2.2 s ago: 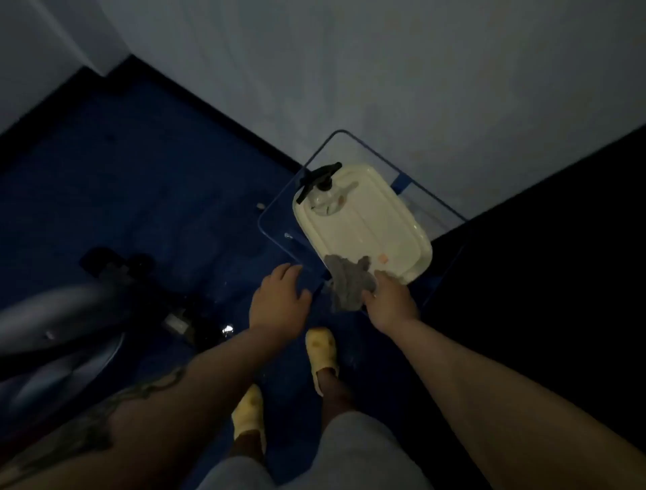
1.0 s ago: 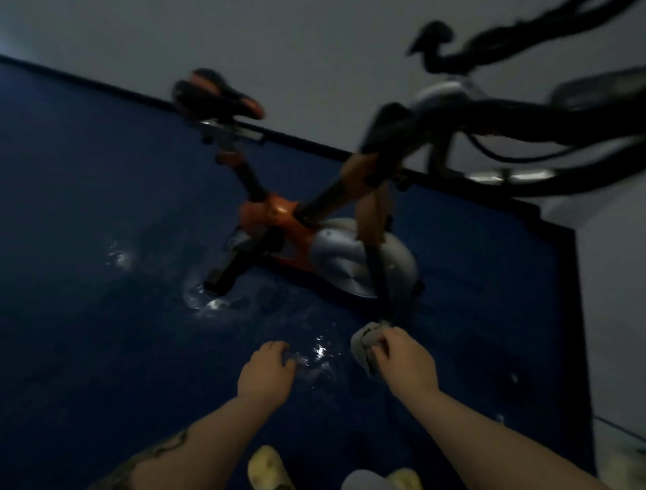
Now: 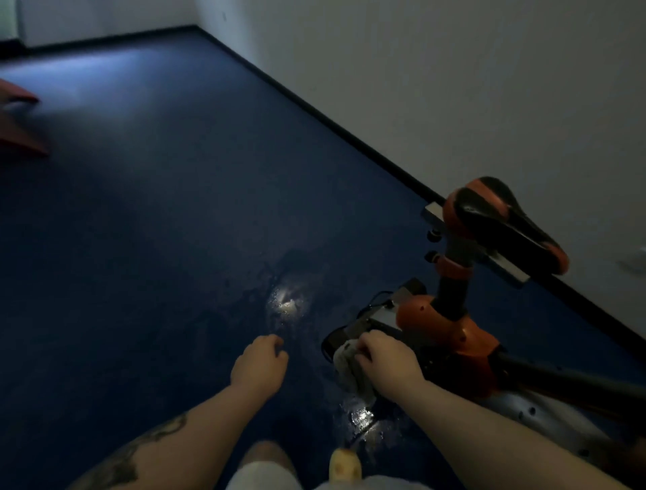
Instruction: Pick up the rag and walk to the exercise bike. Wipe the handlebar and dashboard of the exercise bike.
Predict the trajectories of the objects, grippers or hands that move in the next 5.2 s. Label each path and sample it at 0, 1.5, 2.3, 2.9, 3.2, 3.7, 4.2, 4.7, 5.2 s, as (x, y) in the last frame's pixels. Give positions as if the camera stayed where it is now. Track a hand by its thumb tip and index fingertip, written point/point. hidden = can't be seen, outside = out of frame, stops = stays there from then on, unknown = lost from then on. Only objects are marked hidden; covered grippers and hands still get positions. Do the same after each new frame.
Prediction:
gray cleaning rag: (351, 366) (382, 146) (488, 148) (586, 167) (612, 180) outside outside outside outside
left hand: (281, 348)/(282, 337) (365, 132)/(368, 135) (490, 138)/(497, 145) (602, 156)/(611, 164) (641, 176)/outside outside outside outside outside
right hand: (356, 351)/(362, 353) (392, 143)/(392, 144) (497, 153)/(491, 146) (592, 173)/(587, 167) (628, 186)/(623, 181) outside outside outside outside

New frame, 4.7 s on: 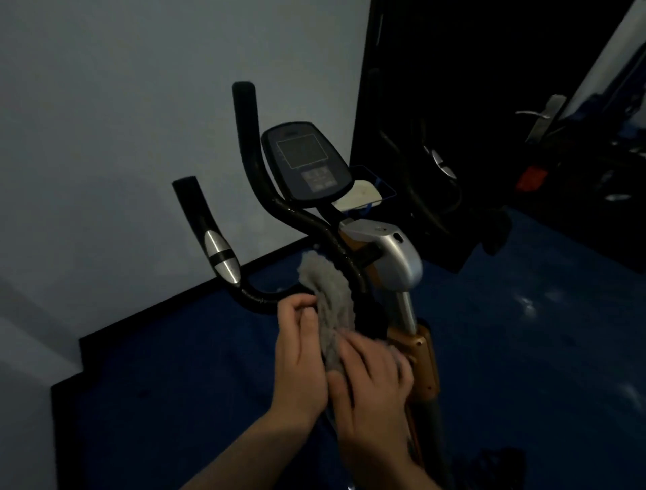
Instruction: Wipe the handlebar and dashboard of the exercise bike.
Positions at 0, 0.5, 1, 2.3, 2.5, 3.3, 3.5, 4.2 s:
gray cleaning rag: (330, 303) (344, 310) (345, 333) (351, 309) (351, 308) (366, 314) (342, 237) (335, 245)
left hand: (308, 305)/(322, 303) (299, 309)/(321, 297) (304, 310)/(324, 301) (315, 291)/(331, 293) stops
right hand: (335, 360)/(332, 328) (337, 333)/(342, 339) (328, 275)/(338, 275) (357, 286)/(354, 277) (352, 286)/(350, 276) (380, 277)/(379, 297) (345, 213)/(345, 199) (329, 260)/(335, 250)

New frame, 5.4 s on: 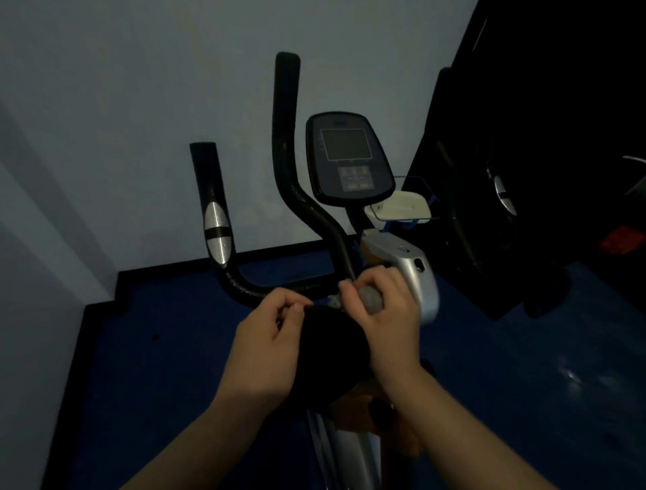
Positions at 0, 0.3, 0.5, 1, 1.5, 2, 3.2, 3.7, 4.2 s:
gray cleaning rag: (364, 298) (366, 296) (347, 269) (343, 211) (322, 182) (286, 135) (300, 76) (294, 129) (275, 117)
left hand: (298, 298)/(317, 308) (300, 299)/(317, 309) (300, 298)/(319, 308) (268, 220)/(278, 210) (244, 148)/(249, 147) (236, 150)/(246, 155) (235, 156)/(244, 157) stops
right hand: (342, 282)/(354, 293) (348, 276)/(357, 289) (347, 235)/(359, 249) (346, 208)/(346, 183) (305, 182)/(305, 175) (272, 138)/(280, 120) (312, 39)/(311, 26) (296, 100)/(294, 100) (273, 114)/(277, 102)

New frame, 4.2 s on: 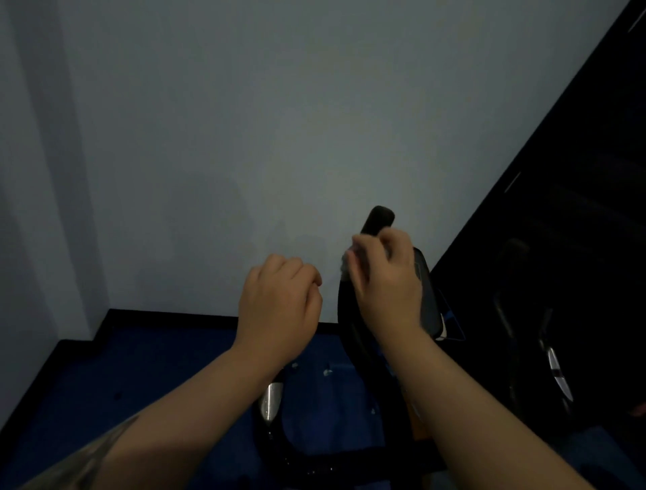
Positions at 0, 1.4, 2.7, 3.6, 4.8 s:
gray cleaning rag: (354, 257) (352, 296) (362, 299) (365, 279) (404, 421)
left hand: (307, 287)/(313, 290) (304, 284)/(311, 285) (306, 287)/(316, 288) (311, 291)/(316, 293) (381, 391)/(399, 373)
right hand: (354, 254)/(360, 244) (326, 292)/(336, 289) (350, 284)/(363, 293) (357, 264)/(371, 269) (390, 414)/(406, 423)

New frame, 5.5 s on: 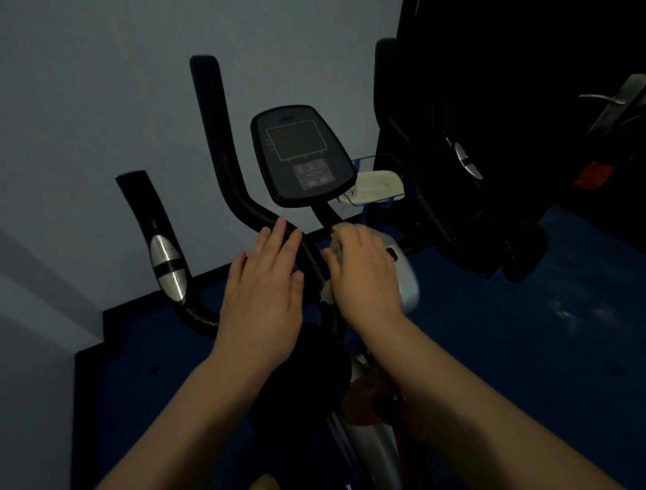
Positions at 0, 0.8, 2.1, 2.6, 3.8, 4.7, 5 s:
gray cleaning rag: (333, 265) (327, 245) (273, 303) (233, 309) (168, 226) (156, 188) (227, 286)
left hand: (296, 267)/(296, 221) (294, 268)/(295, 223) (181, 300)/(184, 261) (150, 261)/(174, 239) (115, 197)/(135, 175) (98, 164)/(123, 145) (182, 227)/(196, 237)
right hand: (326, 248)/(336, 247) (324, 245)/(321, 246) (277, 318)/(242, 282) (219, 307)/(221, 285) (138, 223)/(176, 211) (128, 194)/(158, 187) (223, 287)/(252, 279)

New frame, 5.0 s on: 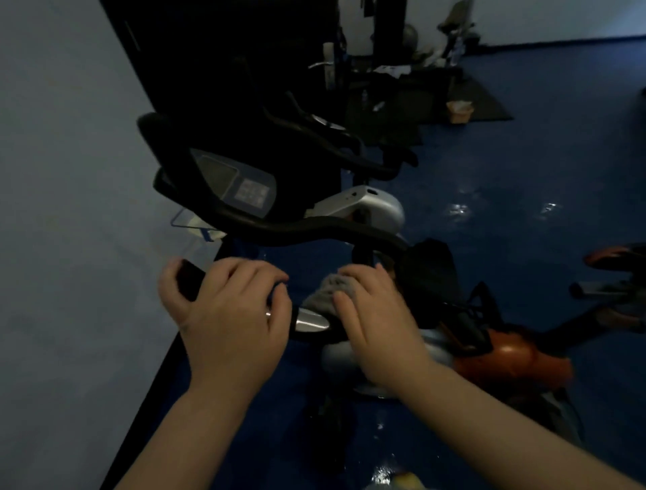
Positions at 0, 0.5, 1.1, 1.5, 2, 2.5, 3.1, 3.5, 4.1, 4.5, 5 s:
gray cleaning rag: (331, 294) (339, 293) (303, 297) (337, 315) (341, 292) (344, 280) (229, 302) (199, 276) (272, 320) (285, 313) (348, 306)
left hand: (272, 276)/(279, 280) (270, 279)/(271, 303) (267, 275)/(267, 294) (267, 276)/(267, 295) (268, 277)/(268, 296) (266, 277)/(267, 299) (185, 297)/(178, 256) (172, 301)/(175, 257) (172, 310)/(165, 258) (248, 303)/(266, 268) (271, 303)/(303, 309)
right hand: (342, 287)/(336, 276) (334, 305)/(365, 258) (314, 295)/(300, 303) (354, 320)/(342, 287) (344, 278)/(370, 257) (354, 261)/(367, 244) (231, 309)/(228, 268) (189, 295)/(187, 256) (272, 346)/(252, 283) (275, 334)/(273, 288) (334, 317)/(371, 272)

